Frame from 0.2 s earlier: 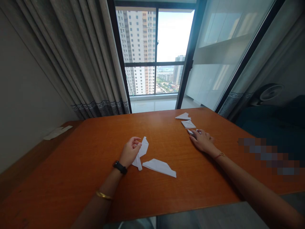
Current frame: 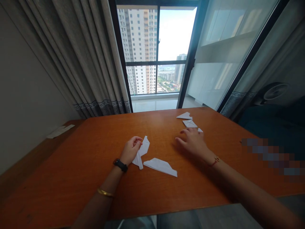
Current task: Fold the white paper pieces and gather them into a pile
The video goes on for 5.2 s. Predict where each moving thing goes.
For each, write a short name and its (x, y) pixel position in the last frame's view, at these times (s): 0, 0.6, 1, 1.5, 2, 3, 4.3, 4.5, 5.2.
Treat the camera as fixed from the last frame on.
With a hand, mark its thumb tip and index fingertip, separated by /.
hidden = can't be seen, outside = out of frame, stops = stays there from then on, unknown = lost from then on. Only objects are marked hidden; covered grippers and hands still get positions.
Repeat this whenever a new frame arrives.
long white folded paper piece: (161, 166) (168, 158) (165, 134) (158, 141) (155, 140) (155, 145) (153, 147) (153, 148) (155, 151)
long white folded paper piece: (138, 161) (134, 164) (141, 138) (150, 143) (150, 142) (152, 147) hidden hidden hidden
long white folded paper piece: (144, 146) (144, 146) (144, 146) hidden hidden (152, 148) hidden hidden hidden
left hand: (140, 141)/(142, 141) (139, 156)/(134, 150) (138, 137)/(137, 139) (147, 141)/(149, 140) (149, 143)/(150, 141) (145, 141)/(147, 138) (147, 147)/(150, 143) (147, 147)/(151, 143) (152, 151)/(154, 152)
right hand: (176, 141)/(180, 137) (166, 153)/(169, 150) (170, 135)/(172, 135) (159, 143)/(159, 143) (161, 142)/(163, 140) (160, 144)/(160, 143) (159, 147)/(158, 147) (160, 146)/(159, 147) (161, 149)/(159, 150)

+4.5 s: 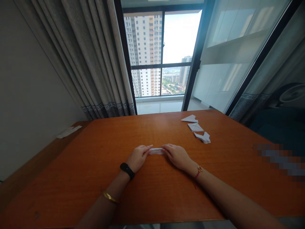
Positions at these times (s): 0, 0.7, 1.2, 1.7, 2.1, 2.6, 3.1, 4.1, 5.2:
long white folded paper piece: (156, 151) (158, 155) (211, 152) (209, 151) (212, 149) stops
left hand: (150, 149)/(154, 145) (155, 155)/(157, 155) (157, 155)/(157, 149) (157, 157)/(157, 153) (158, 160)/(160, 154) (161, 181)/(173, 164) (159, 178)/(170, 162) unknown
right hand: (163, 150)/(162, 150) (164, 153)/(162, 153) (215, 151)/(213, 150) (213, 149)/(210, 149) (191, 150)/(189, 147) (158, 185)/(153, 181) (155, 185)/(152, 180) (155, 186)/(163, 185) (173, 139)/(173, 136)

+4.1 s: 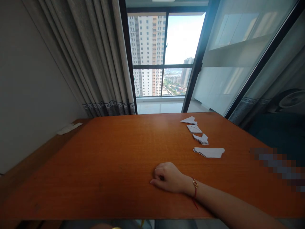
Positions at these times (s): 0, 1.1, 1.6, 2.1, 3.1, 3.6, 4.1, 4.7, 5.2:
stack of winged white paper pieces: (202, 139) (202, 139) (202, 139) (202, 139) (202, 139) (202, 139) (196, 145) (158, 142) (152, 145)
stack of square white paper pieces: (194, 128) (194, 128) (194, 128) (194, 128) (194, 128) (163, 139) (159, 144) hidden hidden
stack of triangular white paper pieces: (189, 120) (189, 120) (185, 121) (178, 126) (150, 149) (150, 149) (150, 149) hidden hidden
right hand: (152, 184)/(160, 183) (172, 140)/(172, 136) (183, 123)/(188, 120) unknown

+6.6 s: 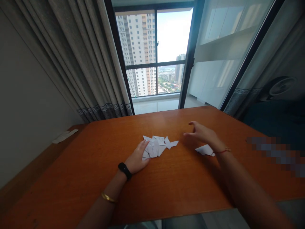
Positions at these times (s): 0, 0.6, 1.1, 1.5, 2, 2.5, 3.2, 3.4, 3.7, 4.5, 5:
long white folded paper piece: (205, 150) (212, 157) (215, 161) (217, 163) (161, 153) (164, 147) hidden hidden hidden hidden hidden
pile of folded white paper pieces: (155, 146) (155, 146) (155, 146) (155, 146) (154, 150) (156, 148) (156, 149) (156, 149) (158, 152) (150, 147) (151, 151)
left hand: (149, 159)/(150, 141) (137, 145)/(137, 135) (143, 142)/(140, 132) (144, 143)/(145, 140) (157, 149)/(155, 144) (144, 144)/(145, 141) (146, 146)/(146, 140) (151, 155)/(147, 138) (160, 160)/(153, 137) (150, 142)/(148, 136) (136, 173)/(142, 143)

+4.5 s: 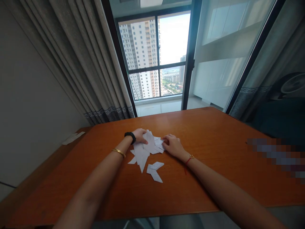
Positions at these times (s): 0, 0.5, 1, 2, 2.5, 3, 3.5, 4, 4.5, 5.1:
pile of folded white paper pieces: (148, 148) (147, 152) (148, 150) (144, 151) (145, 150) (144, 150) (145, 149) (120, 137) (114, 137) (114, 137)
left hand: (147, 143)/(146, 137) (132, 173)/(139, 144) (153, 169)/(144, 137) (154, 169)/(141, 140) (154, 168)/(142, 138) (150, 167)/(140, 140) (159, 157)/(154, 140) (132, 138)/(127, 132) (141, 139)/(139, 134) (149, 157)/(152, 156)
right hand: (164, 143)/(163, 141) (165, 140)/(163, 139) (159, 149)/(156, 144) (151, 161)/(150, 138) (158, 153)/(152, 143) (153, 159)/(152, 144) (160, 143)/(158, 137) (164, 140)/(163, 139) (164, 140)/(163, 141) (151, 154)/(152, 156)

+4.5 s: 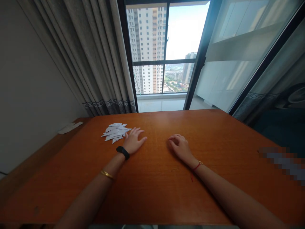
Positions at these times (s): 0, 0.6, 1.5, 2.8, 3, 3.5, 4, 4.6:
left hand: (146, 137)/(143, 131) (155, 157)/(158, 156) (155, 161)/(157, 162) stops
right hand: (171, 140)/(169, 140) (157, 155)/(157, 157) (157, 159)/(157, 161) stops

